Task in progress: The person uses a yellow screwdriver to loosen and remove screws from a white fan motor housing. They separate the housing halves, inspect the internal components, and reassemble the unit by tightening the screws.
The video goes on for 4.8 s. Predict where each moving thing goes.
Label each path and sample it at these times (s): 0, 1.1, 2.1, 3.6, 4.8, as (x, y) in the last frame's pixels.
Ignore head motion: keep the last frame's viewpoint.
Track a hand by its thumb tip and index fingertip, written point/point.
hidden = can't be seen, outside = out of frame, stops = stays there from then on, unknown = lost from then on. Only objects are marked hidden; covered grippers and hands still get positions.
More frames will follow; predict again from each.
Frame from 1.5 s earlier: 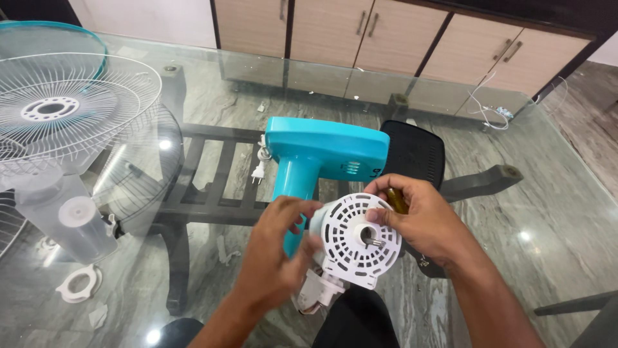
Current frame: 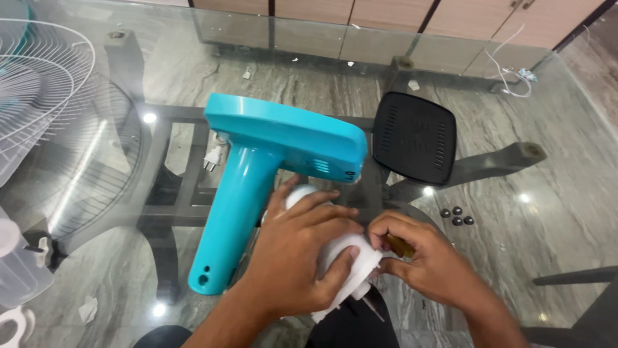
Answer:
white fan motor housing: (338, 257) (326, 260) (335, 264) (344, 255) (317, 258)
yellow screwdriver: (399, 246) hidden hidden (411, 265) (437, 262)
left hand: (352, 253)/(355, 230) (362, 254)/(321, 193) (367, 256)/(326, 194) (378, 292)/(366, 264) (303, 238)/(298, 215)
right hand: (374, 270)/(377, 248) (371, 270)/(371, 238) (374, 275)/(384, 256) (382, 271)/(382, 245) (421, 267)/(429, 248)

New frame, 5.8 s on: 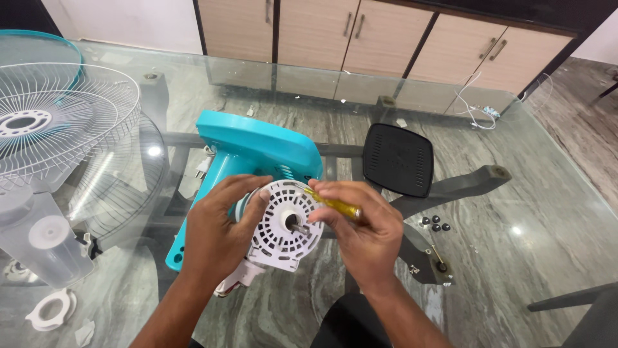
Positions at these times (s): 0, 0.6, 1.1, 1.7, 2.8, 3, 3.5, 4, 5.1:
white fan motor housing: (282, 225) (289, 238) (282, 226) (286, 221) (289, 224) (286, 214) (278, 213) (280, 213) (275, 223)
yellow screwdriver: (333, 204) (330, 189) (317, 206) (325, 199) (331, 184) (367, 171) hidden hidden (319, 202)
left hand: (266, 195)/(269, 182) (282, 214)/(291, 195) (268, 195)/(281, 183) (270, 185)/(289, 176) (292, 258)/(283, 179) (288, 251)/(279, 175) (270, 245)/(268, 174) (279, 271)/(270, 182) (266, 267)/(251, 169)
right hand: (312, 212)/(321, 189) (316, 197)/(322, 181) (309, 217)/(318, 201) (322, 198)/(330, 193) (322, 185)/(336, 170) (358, 171)/(381, 147) (287, 268)/(297, 180) (274, 259)/(291, 179) (288, 267)/(298, 186)

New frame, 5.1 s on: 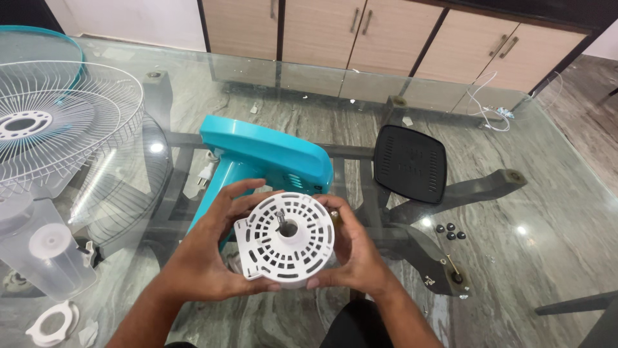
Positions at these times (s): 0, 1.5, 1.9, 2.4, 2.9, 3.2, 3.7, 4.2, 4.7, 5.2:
white fan motor housing: (288, 240) (284, 257) (285, 256) (282, 257) (278, 259) (277, 260) (275, 260) (277, 256) stops
yellow screwdriver: (334, 217) hidden hidden hidden hidden hidden hidden (392, 298) (356, 328) (359, 334)
left hand: (279, 291)/(262, 182) (289, 306)/(282, 211) (299, 303)/(282, 209) (293, 297)/(264, 209) (284, 312)/(259, 193) (279, 312)/(267, 200) (281, 297)/(247, 210) (295, 300)/(256, 198) (295, 295)/(257, 198) (301, 295)/(257, 202)
right hand: (302, 288)/(311, 198) (290, 311)/(297, 205) (290, 306)/(291, 214) (284, 303)/(290, 213) (289, 314)/(291, 213) (296, 308)/(290, 214) (287, 304)/(287, 216) (394, 316)/(380, 285) outside/(347, 309) (338, 347)/(346, 313)

